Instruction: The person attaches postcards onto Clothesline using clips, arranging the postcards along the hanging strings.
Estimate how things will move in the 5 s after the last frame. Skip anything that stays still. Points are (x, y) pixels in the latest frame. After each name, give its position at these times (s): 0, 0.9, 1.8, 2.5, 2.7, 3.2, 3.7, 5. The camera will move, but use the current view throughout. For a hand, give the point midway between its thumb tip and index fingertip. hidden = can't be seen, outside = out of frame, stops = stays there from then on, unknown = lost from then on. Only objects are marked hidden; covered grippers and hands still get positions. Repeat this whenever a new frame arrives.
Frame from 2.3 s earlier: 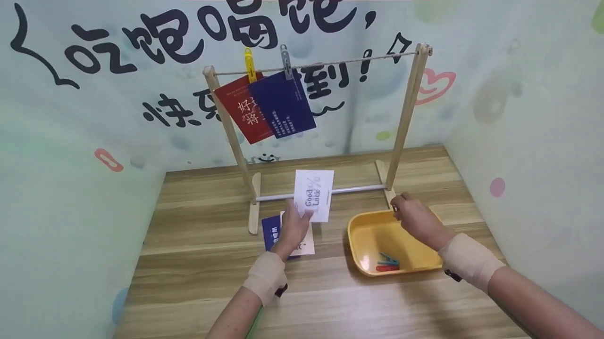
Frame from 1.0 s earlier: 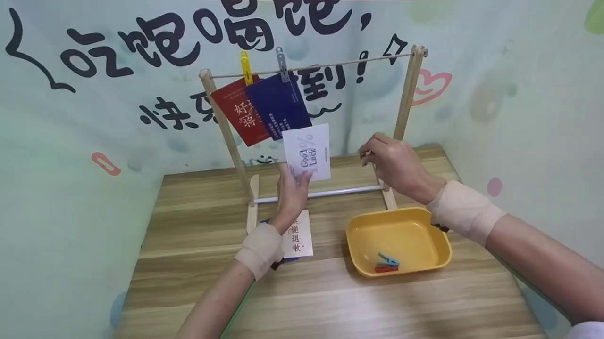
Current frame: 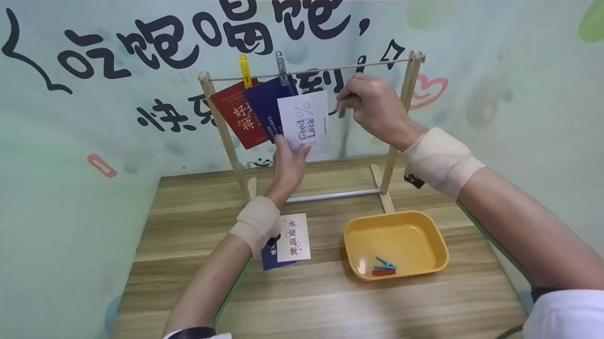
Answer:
white Good Luck postcard: (304, 122) (300, 108) stops
gray clothespin: (342, 106) (322, 61) (317, 73) (315, 66) stops
left hand: (299, 133) (296, 118) (298, 120) (302, 132) (300, 135) (298, 151) (297, 175) (293, 212)
right hand: (338, 93) (319, 39) (313, 52) (311, 52) (314, 50) (314, 84) (331, 123) (370, 186)

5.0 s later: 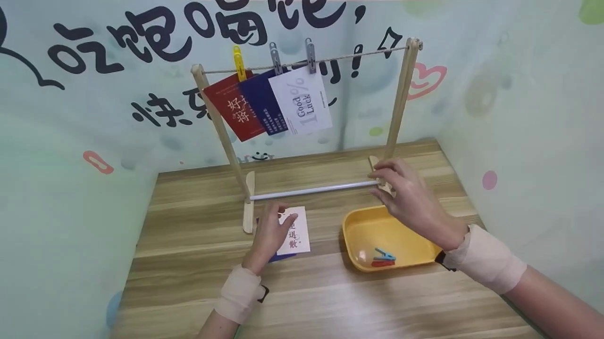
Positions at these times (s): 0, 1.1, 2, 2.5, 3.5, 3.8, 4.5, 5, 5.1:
left hand: (291, 205) (288, 229) (284, 236) (284, 234) (281, 235) (281, 236) (276, 233) stops
right hand: (368, 177) (371, 219) (376, 236) (373, 246) stops

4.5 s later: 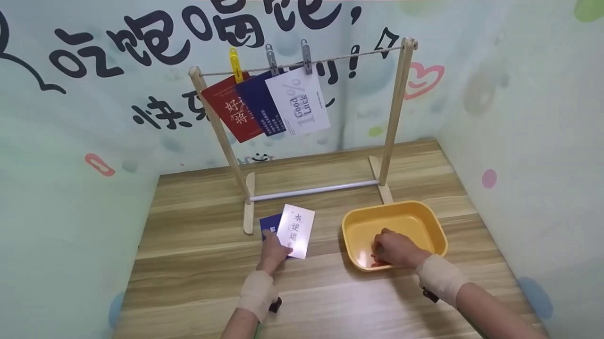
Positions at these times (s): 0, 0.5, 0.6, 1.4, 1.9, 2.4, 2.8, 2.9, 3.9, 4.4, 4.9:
pale pink postcard with red characters: (295, 231) (296, 232) (296, 232) (304, 230) (314, 222) (324, 211) (327, 196) (327, 193) (333, 163) (332, 145) (335, 126)
light blue clothespin: hidden hidden hidden hidden (381, 219) (375, 203) (374, 190) (373, 187) (364, 139) (359, 117) (356, 83)
left hand: (276, 234) (276, 235) (277, 235) (289, 235) (298, 228) (309, 217) (314, 203) (314, 200) (320, 169) (320, 155) (325, 137)
right hand: (374, 246) (375, 249) (375, 248) (380, 227) (379, 212) (376, 195) (375, 181) (375, 177) (365, 128) (360, 104) (358, 68)

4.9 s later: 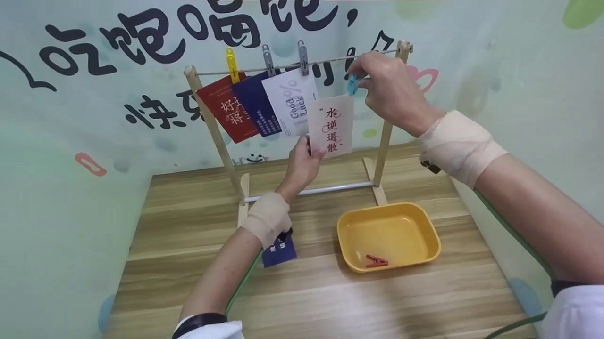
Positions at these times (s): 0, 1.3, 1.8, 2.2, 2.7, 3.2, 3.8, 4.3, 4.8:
pale pink postcard with red characters: (330, 127) (324, 100) (325, 101) (324, 106) (324, 100) stops
light blue clothespin: (352, 85) (340, 52) (339, 60) (339, 63) (338, 58) stops
left hand: (320, 139) (316, 115) (317, 117) (316, 120) (313, 130) (309, 140) (307, 164) (296, 184) (289, 200)
right hand: (355, 70) (338, 30) (337, 38) (336, 44) (341, 40) (363, 49) (361, 97) (364, 141) (365, 173)

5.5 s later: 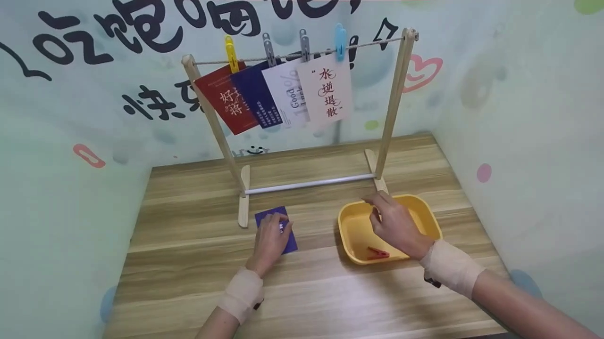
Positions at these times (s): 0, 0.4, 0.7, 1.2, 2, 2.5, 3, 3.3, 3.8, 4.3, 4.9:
blue postcard with two bold text lines: (277, 231) (277, 231) (277, 231) (277, 232) (279, 237) (287, 240) (303, 232) (315, 225) (327, 209) (331, 193) (345, 166)
red clothespin: (377, 253) (377, 253) hidden hidden hidden (368, 248) (376, 224) (382, 214) (380, 190) (382, 169) (386, 133)
left hand: (287, 214) (280, 223) (270, 227) (273, 231) (270, 237) (274, 239) (286, 234) (296, 226) (309, 209) (312, 194) (327, 170)
right hand: (366, 198) (364, 217) (365, 230) (366, 248) (372, 250) (366, 244) (369, 219) (374, 212) (374, 189) (378, 157) (378, 118)

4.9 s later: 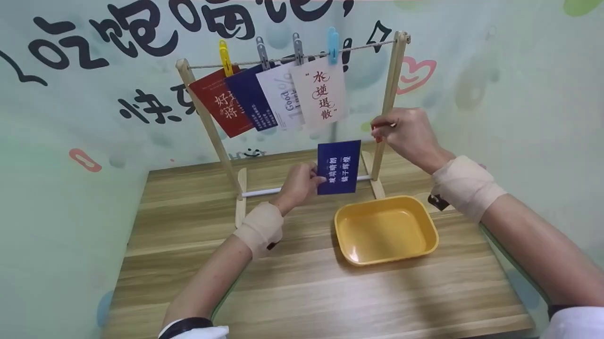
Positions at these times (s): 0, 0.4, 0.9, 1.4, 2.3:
blue postcard with two bold text lines: (338, 168) (346, 154) (350, 129) (353, 100) (351, 87)
red clothespin: (378, 135) (379, 110) (375, 90) (379, 62) (373, 39)
left hand: (322, 172) (331, 159) (334, 135) (336, 111) (336, 100)
right hand: (372, 120) (372, 93) (370, 76) (372, 47) (368, 17)

